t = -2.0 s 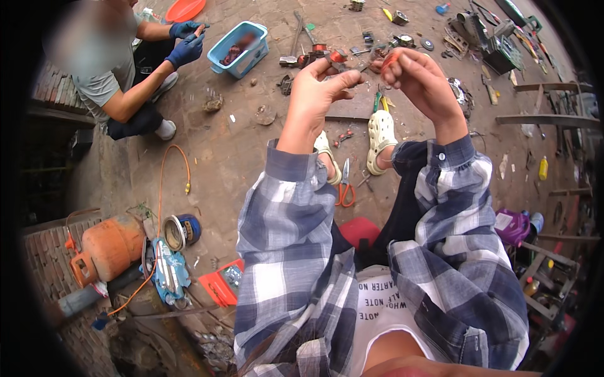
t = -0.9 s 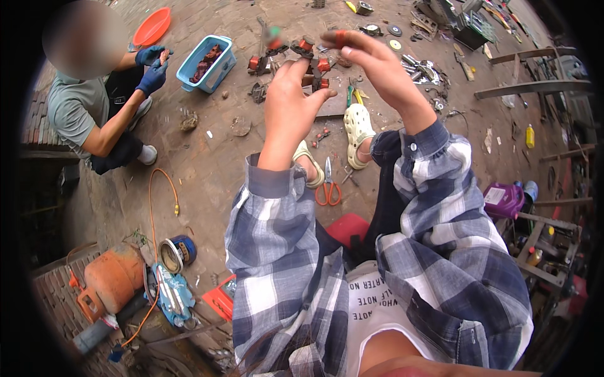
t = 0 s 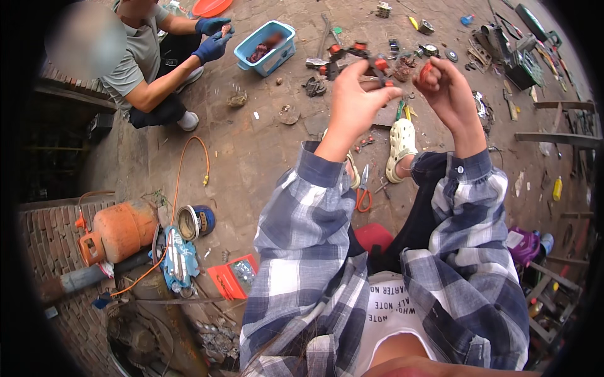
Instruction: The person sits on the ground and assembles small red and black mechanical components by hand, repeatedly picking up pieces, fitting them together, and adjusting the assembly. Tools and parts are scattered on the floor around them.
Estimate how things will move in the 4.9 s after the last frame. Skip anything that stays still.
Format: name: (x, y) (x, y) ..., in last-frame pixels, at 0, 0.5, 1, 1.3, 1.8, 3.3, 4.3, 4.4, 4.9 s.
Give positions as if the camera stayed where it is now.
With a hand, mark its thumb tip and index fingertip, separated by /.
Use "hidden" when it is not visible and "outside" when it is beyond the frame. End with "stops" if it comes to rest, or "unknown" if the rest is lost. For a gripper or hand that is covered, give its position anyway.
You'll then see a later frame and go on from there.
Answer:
black motor stator ring with copper coils: (357, 71) (356, 74) (348, 73) (344, 72) (338, 71) (358, 78) (353, 73) (353, 71) (351, 76)
small coil of copper wire: (426, 71) (413, 89) (394, 82) (407, 75) (387, 74) (402, 72) (411, 65) (414, 65) (414, 45)
left hand: (398, 93)/(385, 71) (391, 88)/(383, 79) (386, 94)/(369, 76) (382, 99)/(363, 78) (380, 92)/(361, 74) (388, 107)/(372, 86) (389, 101)/(375, 79) (385, 96)/(372, 76) (393, 104)/(379, 91)
right hand: (437, 61)/(432, 71) (413, 75)/(415, 90) (392, 95)/(394, 83) (408, 73)/(401, 85) (383, 88)/(384, 75) (408, 64)/(395, 74) (411, 67)/(402, 71) (413, 68)/(404, 73) (408, 67)/(404, 45)

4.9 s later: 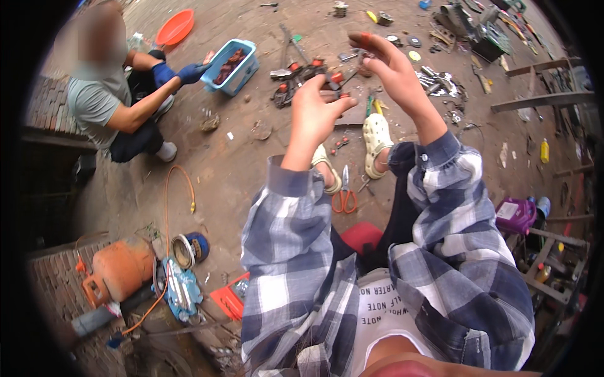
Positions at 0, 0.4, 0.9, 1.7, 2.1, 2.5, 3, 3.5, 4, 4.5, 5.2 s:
black motor stator ring with copper coils: (308, 83) (304, 84) (298, 81) (317, 85) (291, 82) (308, 80) (308, 78) (306, 82) (294, 84) (274, 75) (284, 75)
small coil of copper wire: (364, 39) (353, 74) (343, 74) (359, 69) (360, 69) (349, 67) (349, 60) (356, 64) (355, 75) (386, 51) (415, 40)
left hand: (354, 102)/(338, 92) (342, 103)/(325, 87) (339, 97)/(319, 80) (347, 109)/(331, 85) (337, 95)/(317, 85) (349, 101)/(329, 84) (349, 101)/(333, 80) (337, 103)/(320, 82) (329, 106)/(309, 83) (316, 82)/(302, 70) (326, 78)/(312, 68)
right hand: (362, 62)/(355, 42) (354, 66)/(349, 79) (339, 78)/(341, 74) (357, 64)/(355, 80) (372, 54)/(366, 70) (349, 78)/(349, 66) (357, 60)/(339, 62) (351, 71)/(354, 68) (360, 79)/(352, 82) (398, 46)/(388, 54) (434, 37)/(423, 39)

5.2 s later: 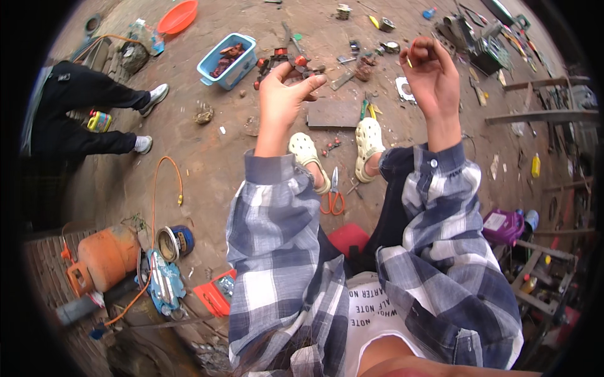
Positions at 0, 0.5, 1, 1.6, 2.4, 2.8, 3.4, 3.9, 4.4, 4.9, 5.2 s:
black motor stator ring with copper coils: (282, 72) (286, 73) (271, 73) (297, 83) (295, 78) (289, 81) (304, 80) (303, 82) (292, 79) (289, 78) (318, 82)
small coil of copper wire: (418, 47) (433, 34) (390, 82) (421, 27) (376, 49) (366, 38) (364, 45) (362, 53) (342, 70) (364, 99) (410, 42)
left hand: (325, 78)/(312, 67) (316, 97)/(295, 73) (309, 83)/(295, 65) (330, 109)/(314, 81) (326, 103)/(314, 77) (319, 106)/(307, 81) (334, 106)/(321, 79) (339, 106)/(321, 82) (332, 96)/(319, 78) (332, 89)/(317, 77) (342, 113)/(334, 84)
right hand: (437, 46)/(426, 47) (464, 56)/(441, 34) (380, 85)/(386, 85) (422, 40)/(413, 19) (363, 73)/(370, 52) (390, 57)/(359, 42) (387, 47)/(355, 40) (378, 46)/(349, 53) (342, 77)/(338, 71) (369, 90)/(365, 102) (426, 42)/(411, 41)

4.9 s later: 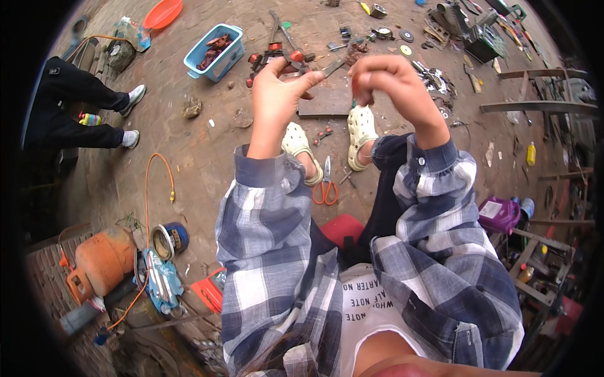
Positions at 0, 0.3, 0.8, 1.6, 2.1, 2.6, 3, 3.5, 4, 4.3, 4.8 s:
black motor stator ring with copper coils: (277, 66) (309, 70) (277, 66) (285, 64) (291, 60) (245, 61) (287, 65) (293, 66) (273, 63) (293, 67) (282, 69)
small coil of copper wire: (358, 87) (407, 28) (406, 70) (460, 111) (475, 26) (381, 128) (411, 10) (373, 48) (339, 68) (380, 32) (364, 38)
left hand: (323, 77)/(308, 64) (334, 102)/(325, 71) (317, 87)/(296, 66) (326, 77)/(309, 64) (321, 87)/(309, 59) (285, 62)/(270, 49) (323, 88)/(307, 62) (323, 96)/(311, 66) (321, 79)/(302, 60) (330, 91)/(318, 70) (317, 93)/(302, 71)
right hand: (362, 78)/(359, 89) (423, 28)/(407, 26) (433, 61)/(422, 83) (500, 111)/(481, 119) (476, 30)/(467, 13) (389, 132)/(389, 135) (408, 20)/(397, 7) (381, 52)/(368, 55) (342, 77)/(342, 70) (370, 42)/(373, 37) (376, 40)/(364, 46)

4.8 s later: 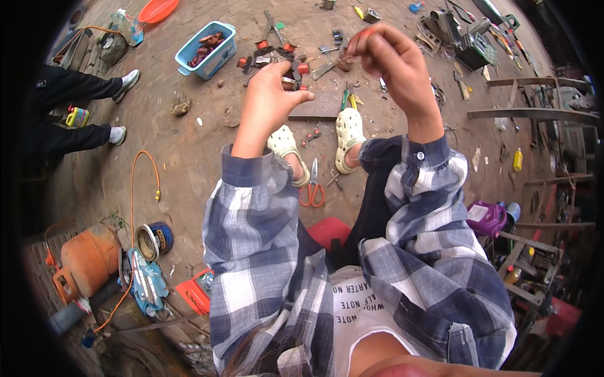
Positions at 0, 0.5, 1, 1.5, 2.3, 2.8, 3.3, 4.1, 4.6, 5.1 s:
black motor stator ring with copper coils: (275, 69) (246, 63) (285, 72) (246, 63) (316, 65) (293, 71) (280, 70) (296, 70) (289, 71) (272, 57)
small coil of copper wire: (360, 41) (354, 111) (418, 16) (358, 89) (382, 47) (395, 27) (345, 67) (367, 51) (376, 46) (392, 42)
left hand: (308, 94)/(294, 71) (290, 71)/(275, 58) (311, 101)/(298, 72) (294, 76)/(278, 60) (346, 102)/(338, 70) (333, 94)/(321, 76) (322, 91)/(309, 72) (327, 96)/(317, 75) (321, 102)/(306, 75) (300, 62)/(297, 52)
right hand: (372, 43)/(359, 48) (360, 117)/(356, 115) (425, 20)/(411, 6) (372, 87)/(373, 104) (398, 36)/(393, 56) (410, 31)/(385, 27) (358, 53)/(341, 69) (363, 48)/(361, 58) (391, 41)/(380, 55) (409, 33)/(399, 43)

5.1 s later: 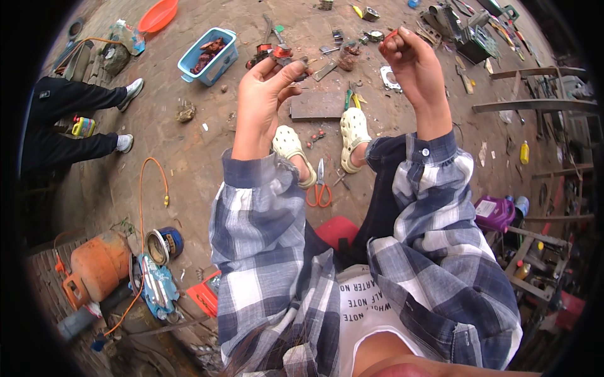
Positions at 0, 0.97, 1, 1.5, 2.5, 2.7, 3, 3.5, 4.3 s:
black motor stator ring with copper coils: (273, 60) (305, 104) (304, 104) (317, 86) (285, 69) (294, 73) (267, 66) (304, 72) (300, 73)
small coil of copper wire: (391, 40) (383, 90) (382, 100) (402, 26) (342, 82) (348, 60) (349, 96) (394, 48) (404, 26)
left hand: (300, 64)/(298, 55) (330, 135)/(324, 121) (330, 136)/(324, 123) (333, 126)/(337, 93) (320, 98)/(307, 72) (322, 105)/(311, 76) (313, 89)/(295, 71) (330, 102)/(324, 77) (328, 102)/(318, 75)
right hand: (407, 30)/(397, 41) (401, 81)/(394, 95) (399, 97)/(393, 108) (404, 25)/(392, 21) (343, 82)/(343, 83) (349, 64)/(349, 65) (351, 94)/(350, 98) (393, 41)/(385, 52) (405, 30)/(393, 22)

